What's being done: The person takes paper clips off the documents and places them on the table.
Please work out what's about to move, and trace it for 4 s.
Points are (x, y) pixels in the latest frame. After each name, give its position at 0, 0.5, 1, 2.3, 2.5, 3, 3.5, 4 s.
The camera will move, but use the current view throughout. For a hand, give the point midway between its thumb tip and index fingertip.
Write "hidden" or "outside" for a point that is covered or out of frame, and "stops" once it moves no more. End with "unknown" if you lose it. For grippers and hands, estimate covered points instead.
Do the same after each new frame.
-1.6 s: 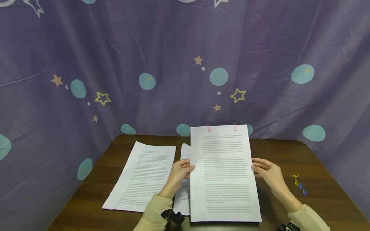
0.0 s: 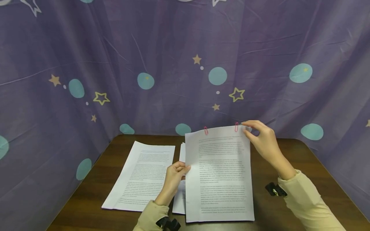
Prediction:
pink paper clip: (236, 127) (239, 128) (241, 129) (258, 131) (262, 134) (276, 144) (287, 156) (299, 169)
right hand: (239, 128) (237, 126) (238, 126) (257, 127) (261, 131) (275, 141) (286, 153) (297, 165)

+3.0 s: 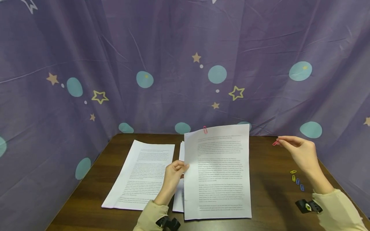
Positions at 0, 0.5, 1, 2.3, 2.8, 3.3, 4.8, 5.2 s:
pink paper clip: (276, 143) (287, 154) (298, 167) hidden hidden hidden (305, 194) (305, 194)
right hand: (274, 140) (286, 151) (296, 163) unknown

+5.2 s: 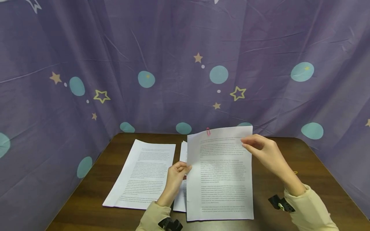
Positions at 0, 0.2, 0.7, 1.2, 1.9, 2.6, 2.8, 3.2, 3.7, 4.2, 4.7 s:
pink paper clip: (208, 132) (209, 132) (210, 132) (211, 133) (213, 135) (216, 131) (219, 132) (226, 136) (239, 139) (255, 147) (270, 155)
right hand: (238, 143) (231, 140) (215, 134) (209, 132) (208, 134) (212, 129) (216, 130) (225, 134) (235, 137) (252, 143) (267, 151)

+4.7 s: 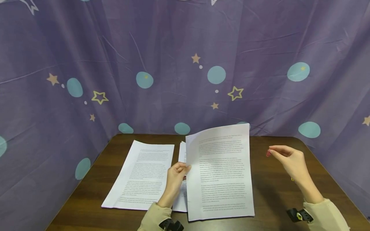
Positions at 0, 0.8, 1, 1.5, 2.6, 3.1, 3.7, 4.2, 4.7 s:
pink paper clip: (268, 153) (291, 172) (298, 178) (306, 188) hidden (308, 199) stops
right hand: (265, 149) (289, 169) (294, 174) (303, 185) unknown

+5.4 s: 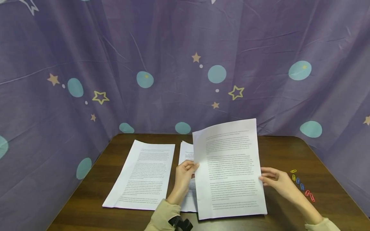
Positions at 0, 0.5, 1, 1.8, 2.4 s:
stack of printed pages: (228, 169) (237, 166) (252, 167) (265, 172) (264, 174)
left hand: (194, 165) (201, 161) (216, 160) (231, 162) (230, 164)
right hand: (256, 173) (263, 172) (280, 173) (291, 176) (289, 178)

